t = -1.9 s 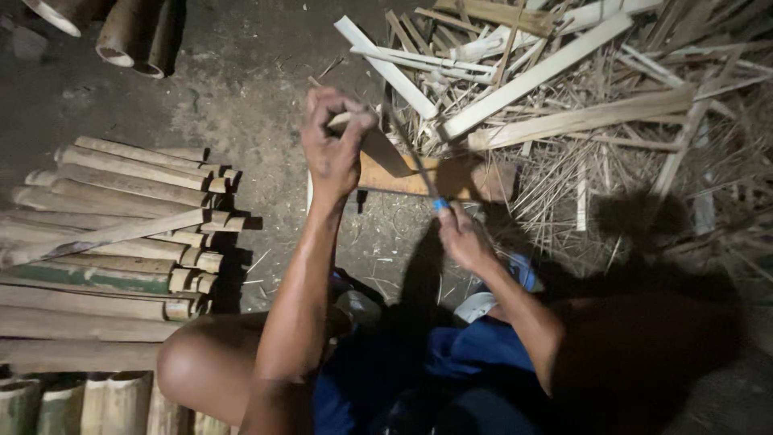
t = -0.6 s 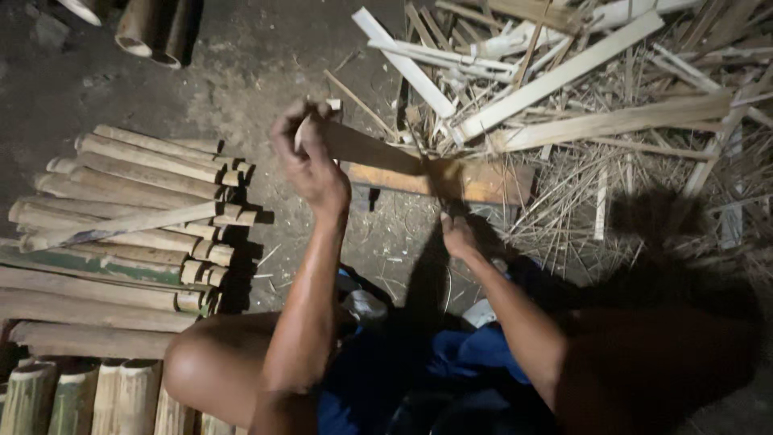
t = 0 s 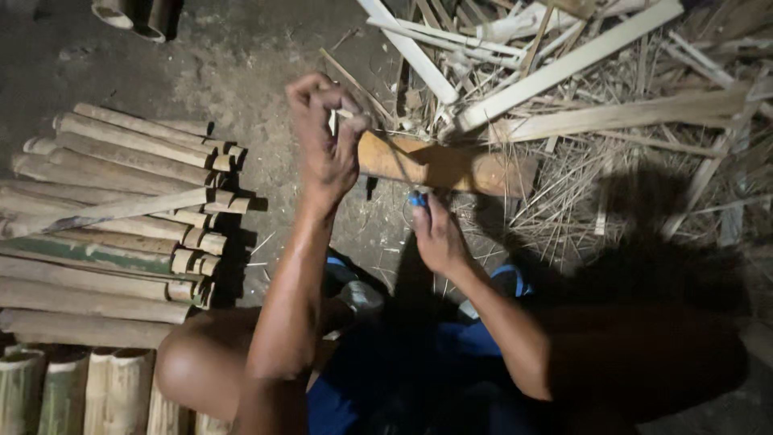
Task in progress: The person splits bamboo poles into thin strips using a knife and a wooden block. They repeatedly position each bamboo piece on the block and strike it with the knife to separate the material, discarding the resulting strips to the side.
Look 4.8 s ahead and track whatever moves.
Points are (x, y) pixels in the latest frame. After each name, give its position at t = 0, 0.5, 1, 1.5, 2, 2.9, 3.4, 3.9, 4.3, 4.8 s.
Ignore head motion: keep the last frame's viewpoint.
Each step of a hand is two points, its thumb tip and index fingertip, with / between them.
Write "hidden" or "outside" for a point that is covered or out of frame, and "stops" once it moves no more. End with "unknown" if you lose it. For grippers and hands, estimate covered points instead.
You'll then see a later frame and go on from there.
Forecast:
long knife with blue handle: (399, 163) (399, 130) (432, 166) (529, 138) (433, 174) (449, 179) (448, 175) (428, 158) (413, 146) (423, 165)
tan bamboo slat: (374, 139) (389, 126) (354, 124) (372, 99) (382, 118) (379, 148) (383, 137) (386, 110) (361, 101) (297, 107)
long flat whitish bamboo strip: (570, 64) (570, 64) (570, 64) (624, 48) (638, 44) stops
left hand: (362, 110)/(346, 101) (372, 87)/(359, 88) (327, 93)/(297, 92) (352, 104)/(346, 85) (380, 97)/(373, 88) (321, 86)/(341, 99) (350, 80)/(352, 70) (398, 87)/(354, 47) (361, 59)/(282, 40) (343, 125)/(320, 119)
right hand: (425, 212)/(425, 209) (426, 203)/(426, 209) (437, 199)/(438, 217) (509, 198)/(512, 207) (451, 220)/(454, 221) (450, 210)/(453, 219) (456, 203)/(455, 222) (443, 200)/(442, 211) (429, 203)/(431, 202) (436, 206)/(435, 225)

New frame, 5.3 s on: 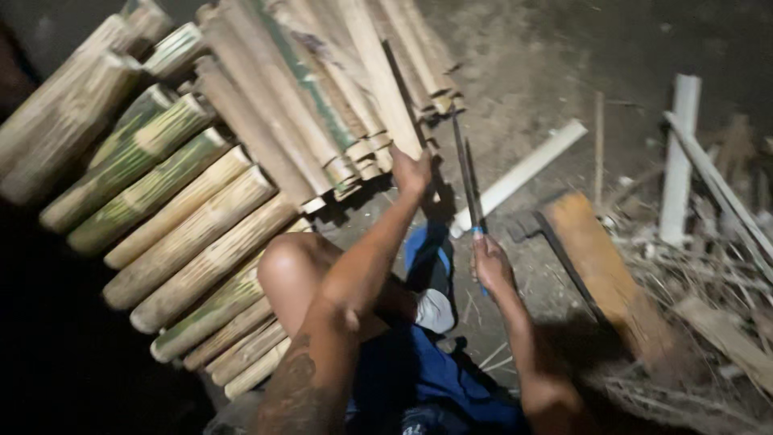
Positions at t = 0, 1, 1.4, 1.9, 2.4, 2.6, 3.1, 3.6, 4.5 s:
long knife with blue handle: (466, 181) (463, 157) (519, 179) (684, 209) outside outside outside outside outside
tan bamboo slat: (384, 79) (344, 52) stops
wide pale curved bamboo slat: (519, 176) (519, 176) (520, 156) (618, 110) outside outside outside outside outside
left hand: (429, 150)/(401, 145) (417, 133)/(420, 120) (483, 209)/(480, 193) (565, 195)/(564, 174) (715, 324)/outside (707, 357)/(772, 309) (703, 360)/(769, 318) (723, 352)/outside outside
right hand: (478, 232)/(472, 249) (471, 215)/(463, 228) (513, 238)/(506, 251) (590, 290)/(582, 298) (723, 423)/(771, 407) outside outside (756, 434)/outside outside

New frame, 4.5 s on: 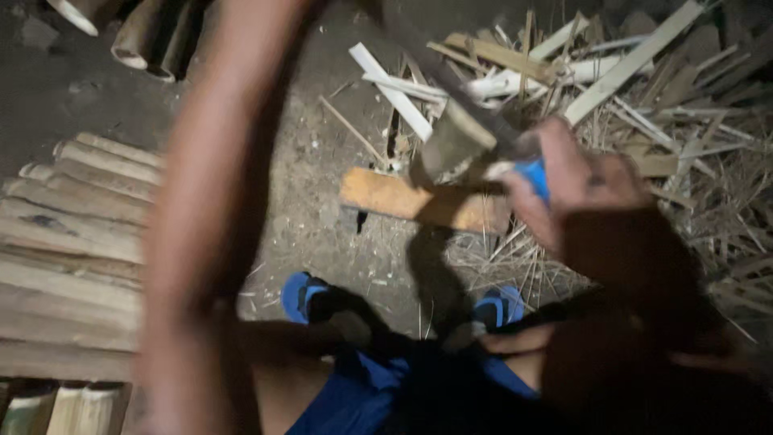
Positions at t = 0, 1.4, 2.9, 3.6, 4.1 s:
long knife with blue handle: (465, 99) (408, 187) (494, 95) (416, 219) (466, 211)
wide pale curved bamboo slat: (457, 139) (487, 157) (428, 109) (369, 116) (383, 179)
left hand: (395, 29)/(378, 3) (399, 138)/(389, 131) (374, 98)/(336, 73) (385, 95)/(359, 68) (362, 142)/(353, 129)
right hand: (484, 172)/(492, 190) (445, 223)/(444, 208) (450, 176)/(453, 161) (428, 255)/(432, 251) (465, 271)/(477, 248)

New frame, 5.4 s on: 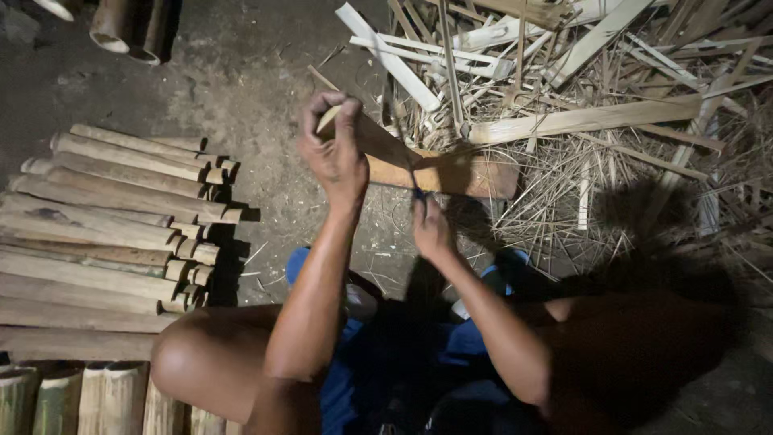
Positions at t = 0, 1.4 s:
long knife with blue handle: (402, 145) (386, 128)
left hand: (350, 104)/(345, 98) (357, 90)/(342, 92)
right hand: (416, 206)/(420, 207) (408, 187)/(407, 198)

